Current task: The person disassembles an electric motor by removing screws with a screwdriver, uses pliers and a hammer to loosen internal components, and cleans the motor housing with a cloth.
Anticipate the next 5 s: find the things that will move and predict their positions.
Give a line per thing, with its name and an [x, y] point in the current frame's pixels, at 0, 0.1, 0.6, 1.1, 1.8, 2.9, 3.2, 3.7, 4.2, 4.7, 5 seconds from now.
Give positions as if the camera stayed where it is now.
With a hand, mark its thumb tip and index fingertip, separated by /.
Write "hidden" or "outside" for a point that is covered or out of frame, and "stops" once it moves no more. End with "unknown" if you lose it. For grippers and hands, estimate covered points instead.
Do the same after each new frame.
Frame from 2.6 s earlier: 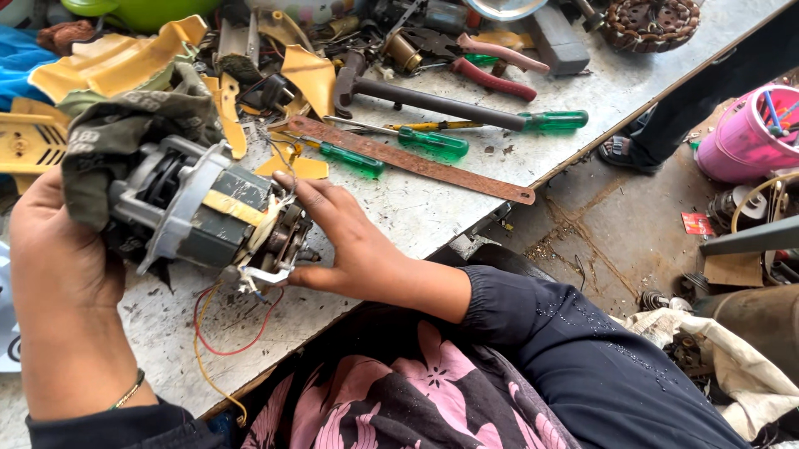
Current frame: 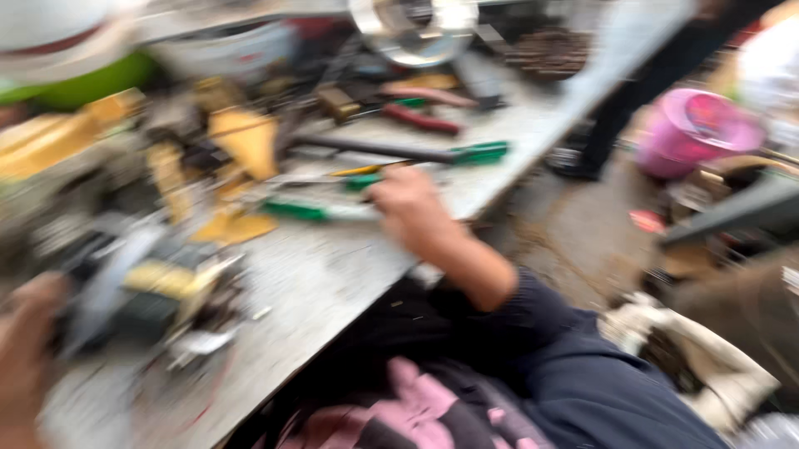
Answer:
electric motor with wires: [156, 293] [165, 295] [161, 292] [157, 293] [174, 286] [174, 286] [177, 283] [188, 276] [194, 271] [181, 269] [178, 268]
olive patterned cloth: [69, 212] [62, 219] [50, 217] [49, 221] [31, 284] [39, 285] [52, 258] [74, 240] [72, 250] [53, 248] [49, 245]
long rusty flat metal strip: hidden hidden [309, 180] [311, 196] [319, 197] [326, 200] [322, 204] [327, 208] [328, 227] [336, 243] [356, 247]
left hand: [96, 296]/[31, 241] [84, 290]/[12, 236] [67, 287]/[27, 220] [47, 310]/outside outside outside [102, 298]/[8, 236] [171, 313]/[40, 226] [153, 286]/[53, 222] [124, 284]/[53, 233] [119, 283]/[52, 235]
right hand: [385, 205]/[378, 202] [393, 196]/[385, 196] [373, 197]/[371, 187] [368, 207]/[351, 186] [371, 208]/[355, 186] [380, 211]/[363, 187] [378, 214]/[360, 190] [377, 217]/[359, 194] [378, 231]/[349, 213] [372, 240]/[347, 230] [380, 241]/[347, 239]

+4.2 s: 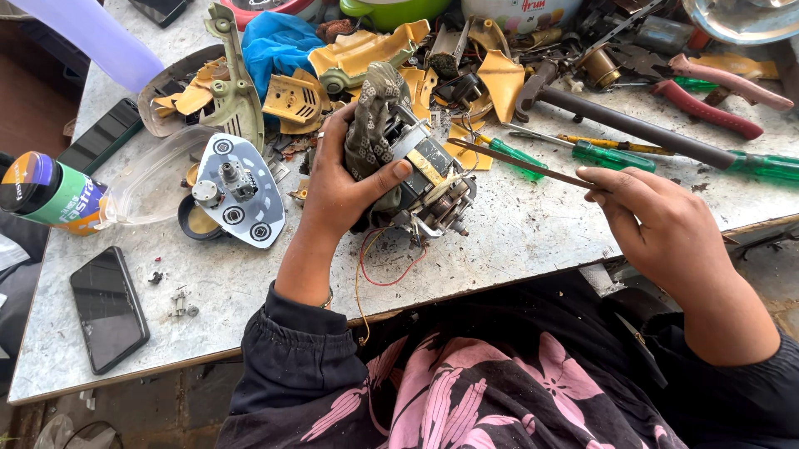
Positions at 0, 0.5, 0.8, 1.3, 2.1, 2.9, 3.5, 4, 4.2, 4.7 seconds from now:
electric motor with wires: [422, 177] [414, 171] [413, 170] [381, 191] [371, 192] [375, 196] [402, 192] [427, 173] stops
olive patterned cloth: [371, 125] [362, 119] [361, 116] [353, 131] [345, 121] [350, 122] [371, 122] [362, 153] stops
long rusty flat metal strip: [556, 176] [556, 194] [574, 206] [553, 185] [568, 139] [551, 156] [560, 162] [520, 173] [521, 173] [516, 164]
left hand: [408, 170]/[364, 103] [393, 161]/[362, 110] [390, 158]/[361, 111] [374, 178]/[333, 108] [360, 181]/[357, 160] [366, 183]/[369, 171] [401, 178]/[371, 101] [397, 161]/[371, 127] stops
right hand: [602, 200]/[581, 171] [590, 206]/[569, 188] [597, 212]/[564, 196] [570, 203]/[538, 176] [525, 178]/[500, 165] [512, 185]/[470, 181] [518, 190]/[460, 222] [513, 183]/[455, 206] [525, 177]/[466, 200] [509, 173]/[451, 198]

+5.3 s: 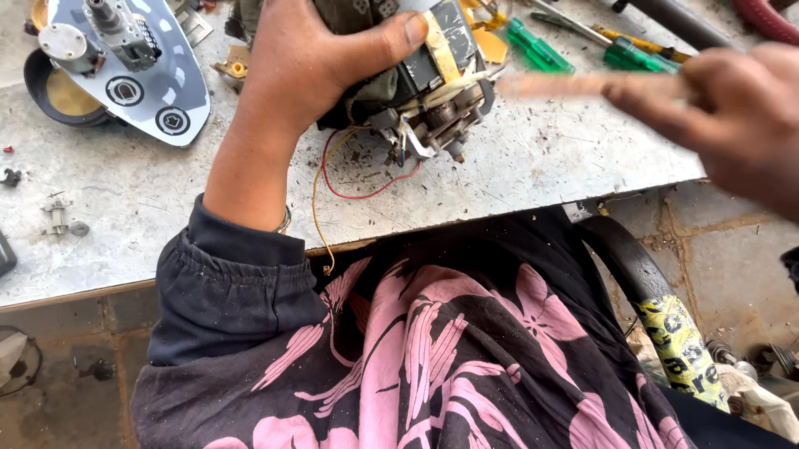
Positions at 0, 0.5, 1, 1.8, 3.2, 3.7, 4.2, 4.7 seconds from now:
electric motor with wires: [432, 65] [427, 59] [440, 66] [431, 48] [439, 61] [440, 48] [416, 70] [449, 40]
olive patterned cloth: [350, 15] [354, 81] [375, 71] [379, 28] outside outside outside outside
long rusty flat metal strip: [637, 87] [592, 98] [589, 84] [627, 123] [624, 126] [587, 119] [661, 132] [726, 145]
left hand: [413, 32]/[387, 2] [401, 27]/outside [399, 40]/[400, 16] outside outside outside [439, 7]/outside outside
right hand: [641, 127]/[615, 110] [604, 111]/[526, 119] [596, 127]/[531, 118] [637, 160]/[603, 129] [635, 150]/[579, 124] [591, 142]/[519, 122] [632, 154]/[569, 118] [703, 175]/[660, 113]

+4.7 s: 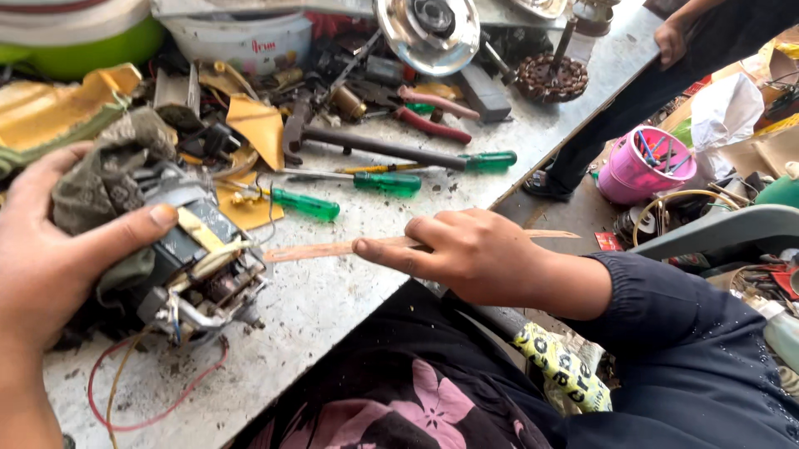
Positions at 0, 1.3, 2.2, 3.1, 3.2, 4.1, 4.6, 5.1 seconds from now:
electric motor with wires: [187, 253] [169, 261] [140, 264] [170, 286] [160, 275] [159, 276] [144, 276] [153, 286]
olive patterned cloth: [110, 181] [103, 183] [20, 217] [94, 210] [115, 176] [80, 199] [45, 240] [56, 244]
long rusty flat metal strip: [412, 243] [397, 261] [327, 244] [426, 240] [434, 239] [437, 248] [331, 272] [327, 226]
left hand: [166, 217]/[108, 155] [144, 232]/[153, 216] [92, 233]/[42, 174] [146, 242]/[111, 173] [169, 228]/[138, 164] [133, 237]/[109, 164] [109, 243]/[89, 218] [122, 243]/[94, 232]
right hand: [419, 261]/[357, 248] [415, 276]/[344, 268] [342, 252]/[278, 271] [458, 264]/[422, 233] [468, 261]/[440, 224] [451, 277]/[441, 234] [332, 270]/[278, 279] [373, 227]/[324, 230]

